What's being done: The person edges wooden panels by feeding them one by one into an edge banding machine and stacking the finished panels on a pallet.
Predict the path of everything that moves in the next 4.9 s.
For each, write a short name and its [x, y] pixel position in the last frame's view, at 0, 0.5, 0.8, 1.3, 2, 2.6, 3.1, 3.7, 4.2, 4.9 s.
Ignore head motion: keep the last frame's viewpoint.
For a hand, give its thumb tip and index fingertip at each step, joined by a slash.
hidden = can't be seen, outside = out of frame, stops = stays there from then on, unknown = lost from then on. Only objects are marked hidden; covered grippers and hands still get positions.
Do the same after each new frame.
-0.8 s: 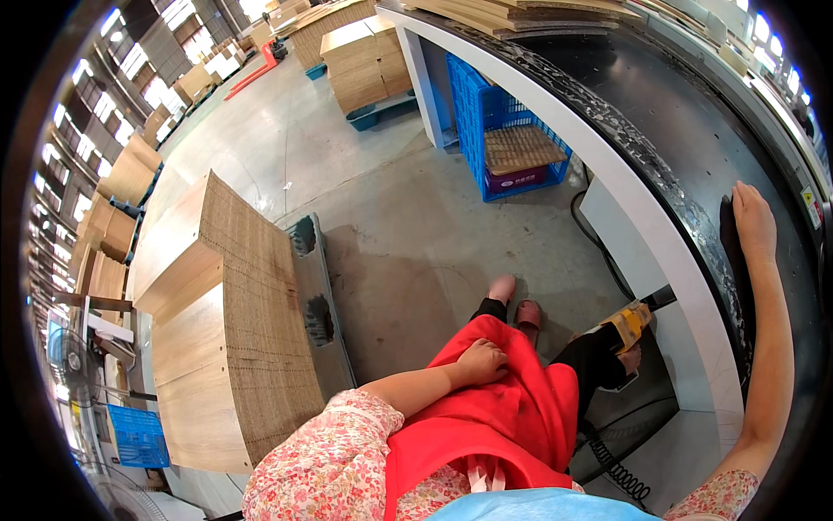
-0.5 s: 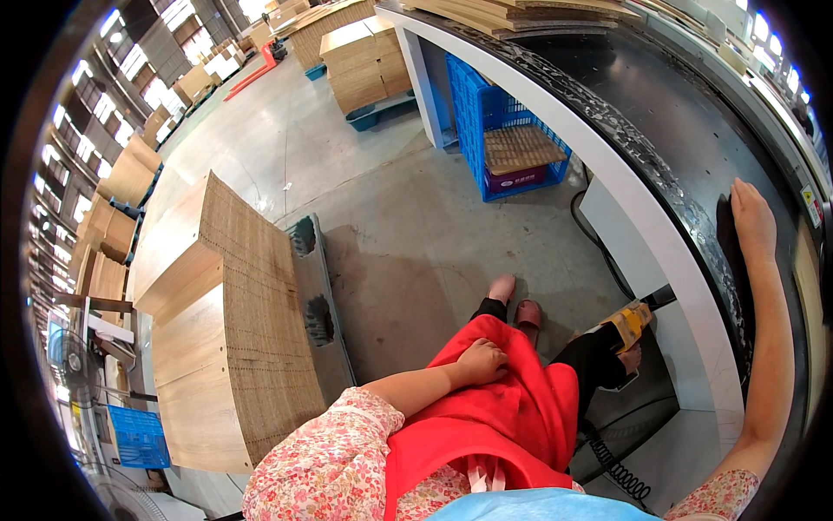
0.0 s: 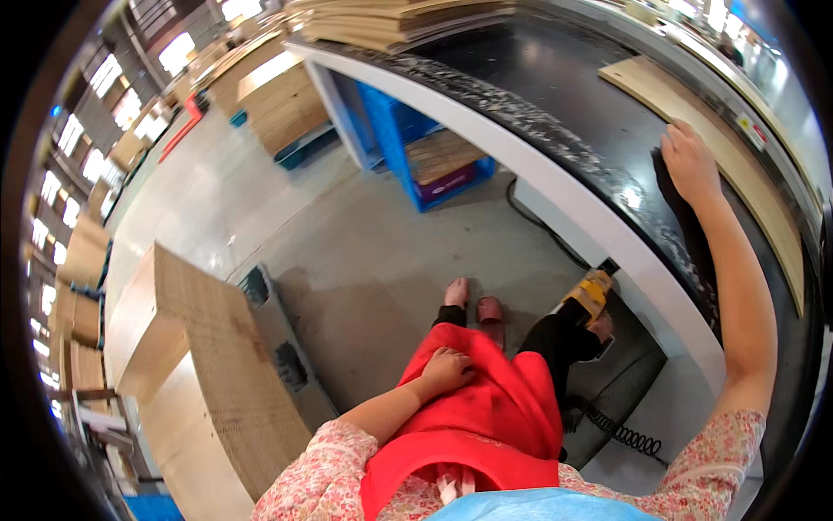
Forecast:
light wooden panel with drilled holes: [729, 150] [736, 154] [712, 166] [612, 186] [556, 148] [229, 347] [221, 391] [178, 390] [180, 393] [174, 404]
left hand: [472, 376]/[469, 368] [475, 369]/[470, 362] [514, 293]/[516, 293] [584, 210]/[594, 204] [477, 229]/[531, 210] [243, 385]/[260, 358] [308, 400]/[320, 384] [237, 385]/[211, 403] [239, 385]/[214, 388] [222, 403]/[198, 403]
right hand: [665, 138]/[670, 131] [736, 195]/[739, 186] [710, 239]/[710, 209] [701, 307]/[709, 250] unknown

